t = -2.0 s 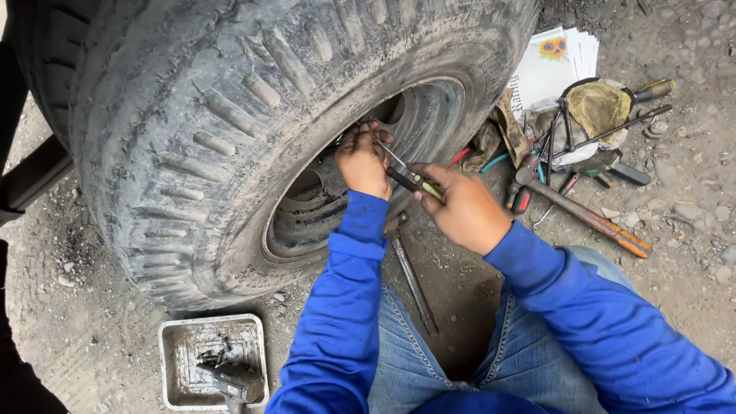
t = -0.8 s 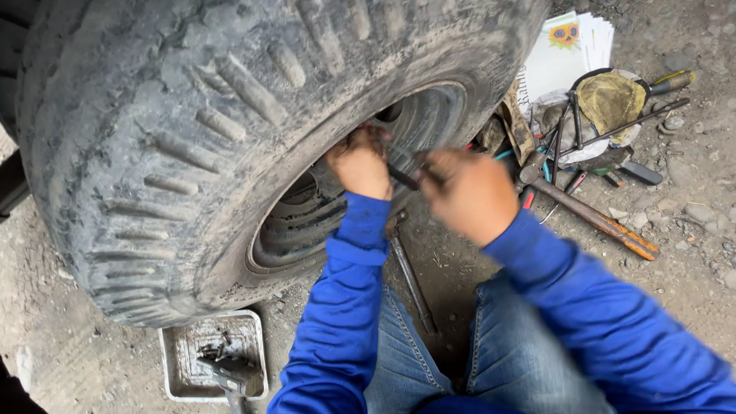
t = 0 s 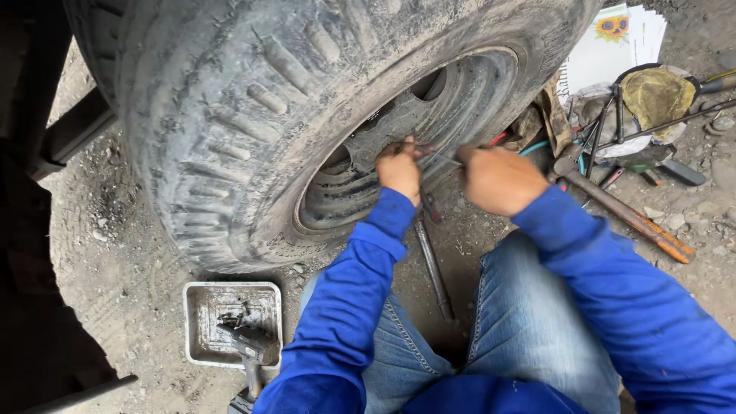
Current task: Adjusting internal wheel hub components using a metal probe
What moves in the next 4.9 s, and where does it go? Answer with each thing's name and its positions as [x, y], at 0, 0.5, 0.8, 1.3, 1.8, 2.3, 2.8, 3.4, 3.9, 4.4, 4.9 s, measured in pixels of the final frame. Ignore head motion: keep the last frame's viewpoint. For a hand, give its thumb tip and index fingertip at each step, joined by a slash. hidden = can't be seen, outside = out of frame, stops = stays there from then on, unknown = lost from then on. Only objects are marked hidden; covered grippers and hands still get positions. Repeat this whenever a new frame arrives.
screwdriver with yellow-black handle: [455, 162] [398, 184] [392, 188] [408, 184] [399, 194] [390, 198] [392, 183] [402, 194] [406, 193] [385, 184] [396, 182]
dark flat metal chisel: [427, 202] [395, 206] [401, 203] [410, 198] hidden hidden hidden hidden hidden hidden [381, 205]
left hand: [412, 134]/[418, 144] [379, 147]/[387, 142] [380, 143]/[386, 140] [388, 153]/[383, 146] [380, 150]/[379, 144] [372, 141]/[379, 139] [369, 136]/[376, 135] [370, 132]/[378, 132] [371, 131]/[382, 134] [372, 133]/[377, 133] [374, 135]/[383, 139]
right hand: [459, 175]/[459, 167] [398, 193]/[398, 202] [395, 198]/[392, 203] [414, 193]/[413, 184] [401, 201]/[402, 194] [392, 204]/[393, 191] [393, 194]/[394, 179] [406, 202]/[401, 188] [408, 198]/[407, 197] [386, 197]/[387, 189] [398, 191]/[397, 184]

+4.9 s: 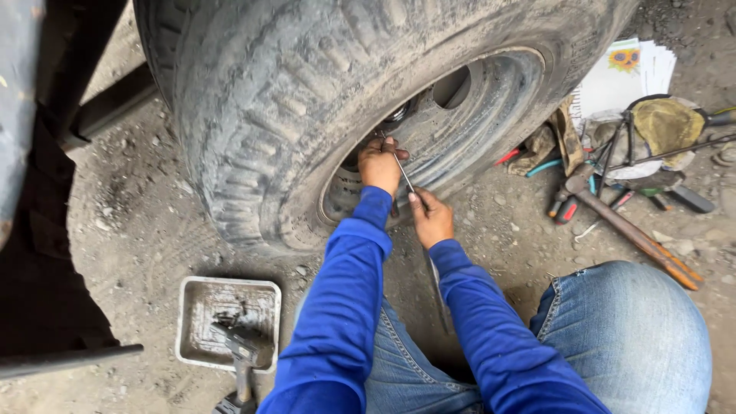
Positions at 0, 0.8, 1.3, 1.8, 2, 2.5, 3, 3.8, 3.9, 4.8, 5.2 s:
screwdriver with yellow-black handle: [411, 186] [423, 194] [397, 187] [406, 186] [411, 192] [428, 183] [407, 189] [406, 175] [400, 174] [412, 174] [415, 173]
dark flat metal chisel: [394, 208] [411, 203] hidden hidden hidden [417, 207] hidden hidden hidden hidden hidden
left hand: [393, 140]/[401, 144] [398, 139]/[407, 142] [383, 145]/[389, 149] [395, 143]/[400, 146] [400, 145]/[405, 151] [408, 147]/[411, 148] [393, 145]/[401, 147] [383, 136]/[376, 131] [383, 136]/[376, 131] [391, 142]/[388, 139] [396, 145]/[404, 145]
right hand: [412, 195]/[412, 189] [428, 200]/[428, 192] [397, 200]/[400, 197] [406, 195]/[407, 194] [412, 201]/[412, 200] [432, 190]/[430, 183] [407, 194]/[409, 189] [407, 182]/[403, 185] [402, 181]/[399, 188] [415, 181]/[412, 190] [420, 177]/[419, 191]

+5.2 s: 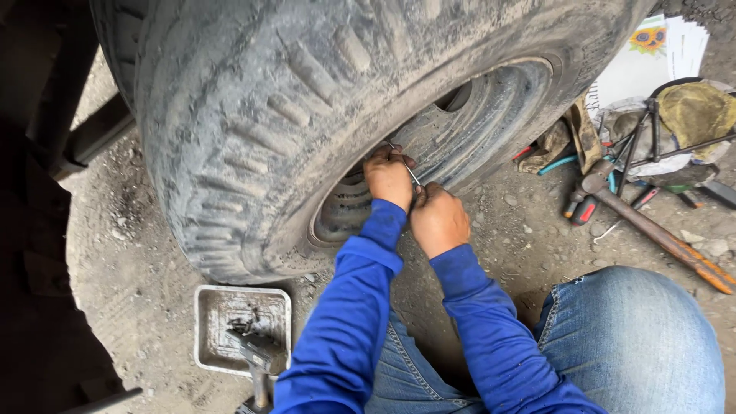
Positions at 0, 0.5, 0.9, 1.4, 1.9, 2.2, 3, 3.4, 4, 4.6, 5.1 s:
screwdriver with yellow-black handle: [416, 183] [422, 193] [417, 196] [417, 185] [421, 185] [423, 199] [398, 203] [398, 199] [394, 198] [438, 175] [434, 139]
left hand: [398, 149]/[406, 148] [396, 143]/[402, 147] [400, 148]/[407, 151] [401, 148]/[409, 149] [395, 147]/[404, 149] [393, 151]/[404, 155] [381, 147]/[381, 146] [380, 134]/[374, 134] [380, 130]/[373, 135] [373, 136]/[369, 140] [377, 138]/[369, 139]
right hand: [421, 188]/[422, 201] [412, 200]/[421, 193] [420, 202]/[425, 213] [421, 194]/[418, 211] [428, 196]/[433, 211] [430, 202]/[421, 189] [396, 209]/[396, 197] [402, 208]/[398, 195] [399, 207]/[398, 192] [414, 187]/[419, 181] [398, 136]/[408, 126]

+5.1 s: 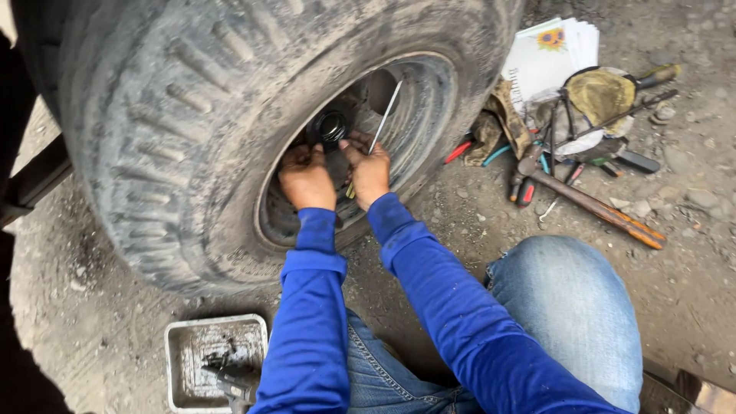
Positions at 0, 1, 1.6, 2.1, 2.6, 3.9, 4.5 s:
screwdriver with yellow-black handle: [374, 143] [366, 143] [379, 147] [411, 150] [278, 250] [402, 249] [424, 224]
dark flat metal chisel: hidden hidden hidden [322, 256] [224, 355] [189, 361] [236, 353]
round metal wheel bearing: [331, 127] [333, 127] [351, 142] [336, 200] [200, 339] [151, 372] [186, 360]
left hand: [319, 147]/[312, 149] [323, 147]/[317, 146] [339, 167]/[332, 158] [331, 204]/[317, 188] [224, 320]/[204, 311] [177, 366]/[173, 366] [210, 352]/[205, 364]
right hand: [339, 143]/[348, 134] [340, 140]/[350, 127] [355, 151]/[367, 137] [371, 195]/[373, 171] [269, 305]/[257, 277] [407, 269]/[404, 244] [427, 244]/[435, 223]

